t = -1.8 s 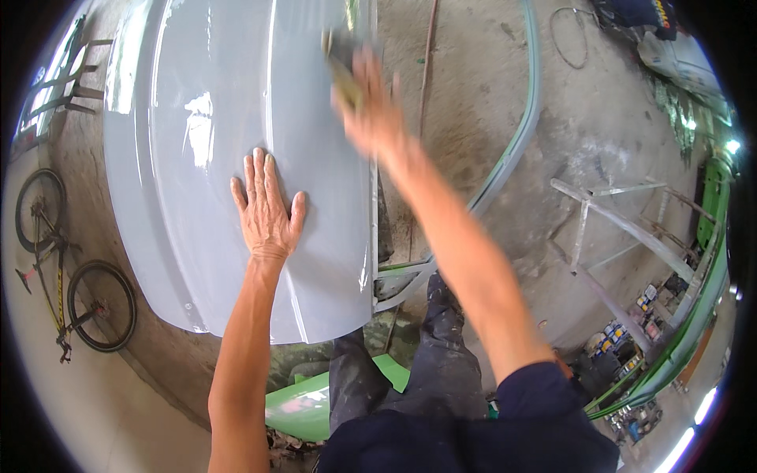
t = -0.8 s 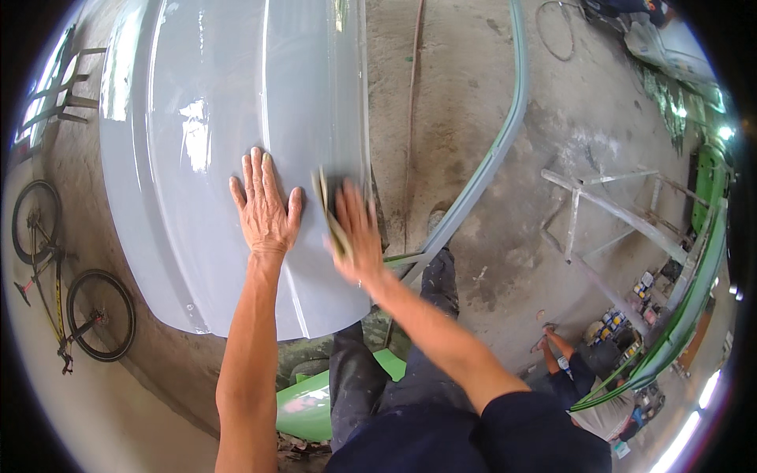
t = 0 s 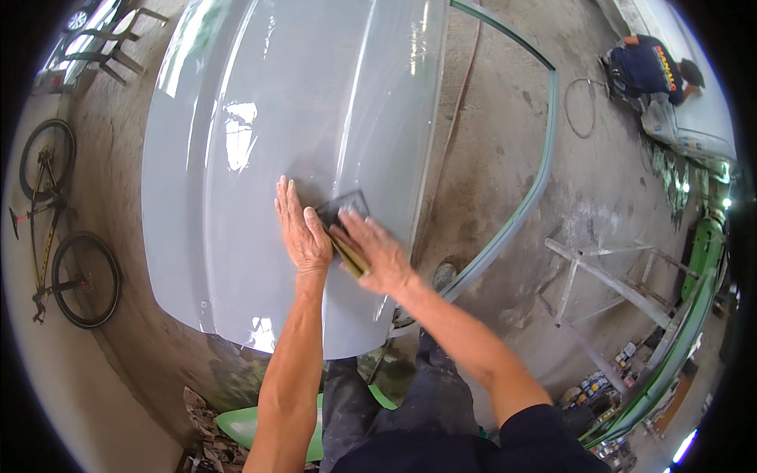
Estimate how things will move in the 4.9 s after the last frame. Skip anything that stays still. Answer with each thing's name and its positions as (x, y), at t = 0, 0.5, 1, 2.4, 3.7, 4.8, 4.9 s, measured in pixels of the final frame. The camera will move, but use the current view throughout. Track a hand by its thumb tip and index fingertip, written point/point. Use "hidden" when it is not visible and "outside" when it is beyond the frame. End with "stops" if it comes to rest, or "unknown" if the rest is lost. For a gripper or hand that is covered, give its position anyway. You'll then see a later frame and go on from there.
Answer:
folded dark sandpaper sheet: (344, 227) (366, 56) (335, 247) (329, 44) (327, 42) (316, 38) (304, 60)
left hand: (308, 206)/(293, 180) (342, 206)/(337, 180) (284, 269)/(307, 255) (344, 62)/(359, 33) (344, 60)/(353, 31) (339, 43)/(335, 20) (330, 61)/(327, 37)
right hand: (346, 247)/(333, 213) (352, 77)/(355, 48) (338, 278)/(325, 244) (362, 177)/(406, 151) (358, 181)/(402, 153) stops

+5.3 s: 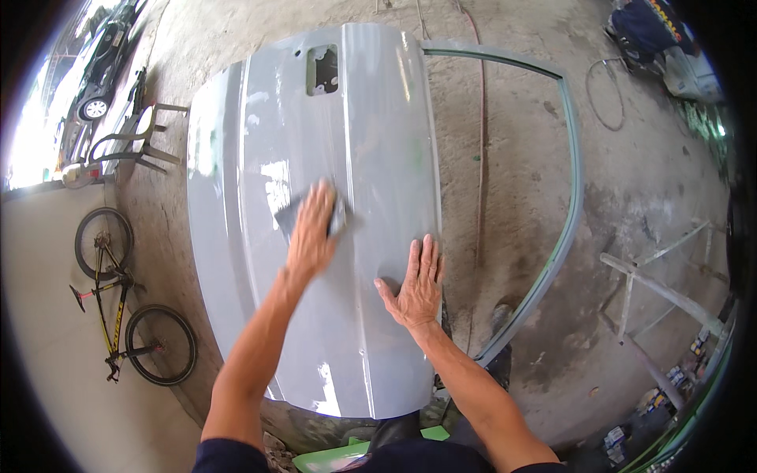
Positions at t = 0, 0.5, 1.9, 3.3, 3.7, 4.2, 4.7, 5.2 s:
folded dark sandpaper sheet: (311, 216) (316, 192) (319, 110) (322, 306) (313, 107) (325, 314) (316, 315) (294, 136)
left hand: (335, 212)/(326, 182) (337, 192)/(338, 162) (351, 120)/(339, 94) (352, 311)/(342, 277) (350, 110)/(336, 84) (357, 322)/(344, 292) (343, 311)/(324, 281) (321, 139)/(316, 115)

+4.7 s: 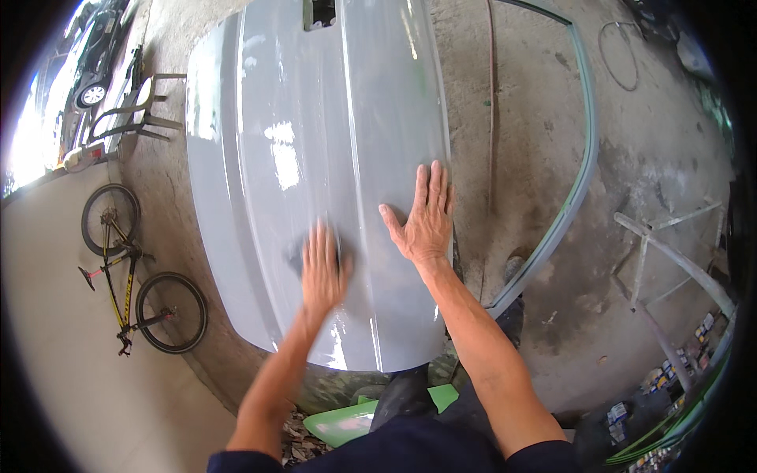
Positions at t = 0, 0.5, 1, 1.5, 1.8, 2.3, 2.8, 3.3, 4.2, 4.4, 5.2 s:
folded dark sandpaper sheet: (318, 255) (293, 71) (307, 54) (335, 307) (315, 194) (323, 290) (323, 172) (302, 55) (316, 115) (340, 287) (337, 264)
left hand: (347, 250)/(327, 219) (321, 72)/(315, 50) (330, 53)/(332, 39) (365, 314)/(349, 286) (345, 214)/(328, 185) (354, 293)/(337, 263) (349, 168)/(345, 140) (331, 59)/(319, 38) (353, 122)/(345, 93) (373, 292)/(362, 265) (375, 270)/(363, 241)

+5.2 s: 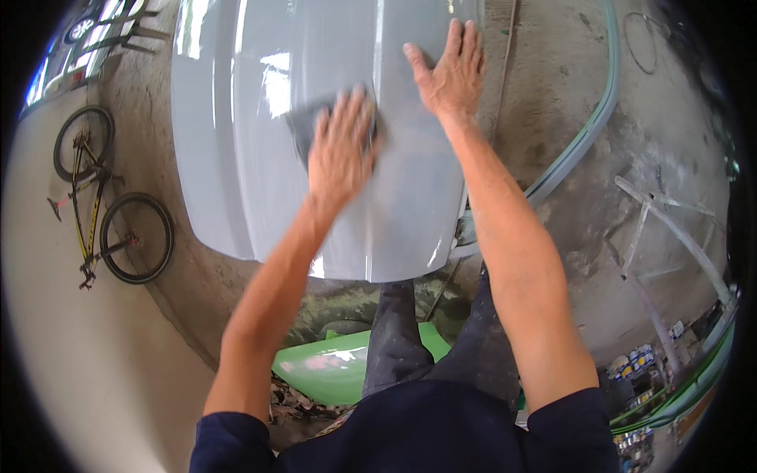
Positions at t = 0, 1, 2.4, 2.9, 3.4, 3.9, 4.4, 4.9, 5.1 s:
folded dark sandpaper sheet: (332, 128) (274, 327) (348, 184) outside outside outside outside (344, 119) (350, 169)
left hand: (379, 140)/(369, 102) (272, 329)/(252, 307) (296, 172)/(270, 152) (283, 81)/(252, 77) (283, 91)/(256, 81) (283, 95)/(254, 84) (281, 80)/(253, 71) (295, 170)/(264, 158) (328, 236)/(299, 223)
right hand: (406, 50)/(458, 22) (318, 247)/(355, 217) (346, 213)/(322, 167) outside outside outside outside (347, 165)/(323, 118) (346, 207)/(332, 163)

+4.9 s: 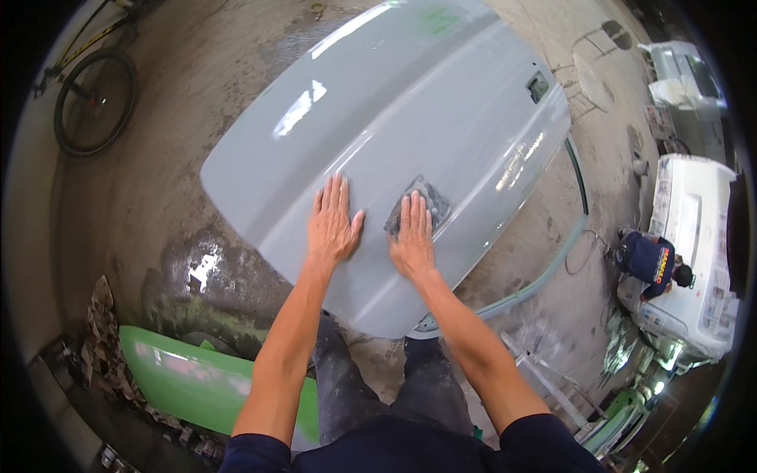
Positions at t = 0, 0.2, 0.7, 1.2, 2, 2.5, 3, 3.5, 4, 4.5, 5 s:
folded dark sandpaper sheet: (418, 208) (394, 240) (383, 237) (374, 239) (337, 202) (316, 139) (229, 177) (311, 89) (487, 12) (562, 77) (538, 77)
left hand: (360, 211)/(343, 180) (336, 272)/(317, 245) (172, 312)/(159, 297) (123, 388)/(117, 385) (60, 207)/(58, 203) (104, 96)/(108, 94) outside outside (502, 5)/(491, 25) (552, 71)/(562, 86) (523, 69)/(540, 86)
right hand: (389, 234)/(409, 197) (363, 260)/(386, 227) (363, 253)/(376, 226) (346, 244)/(367, 225) (339, 209)/(364, 213) (306, 152)/(320, 166) (217, 188)/(222, 207) (312, 93)/(305, 101) (496, 15)/(490, 28) (491, 99)/(488, 120) (495, 100)/(491, 122)

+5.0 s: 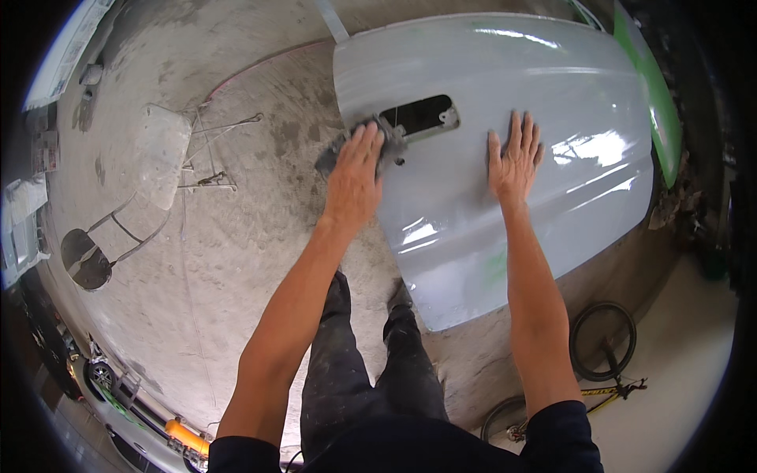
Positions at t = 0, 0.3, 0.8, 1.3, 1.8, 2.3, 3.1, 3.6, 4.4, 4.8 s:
folded dark sandpaper sheet: (358, 149) (364, 179) (358, 136) (350, 130) (340, 140) (362, 180) (361, 143) (353, 131) (348, 106) (384, 95)
left hand: (379, 170)/(379, 129) (385, 193)/(385, 154) (378, 162)/(379, 129) (373, 147)/(375, 121) (359, 171)/(359, 142) (381, 180)/(372, 147) (383, 159)/(378, 128) (366, 143)/(368, 116) (360, 107)/(330, 107) (399, 100)/(375, 85)

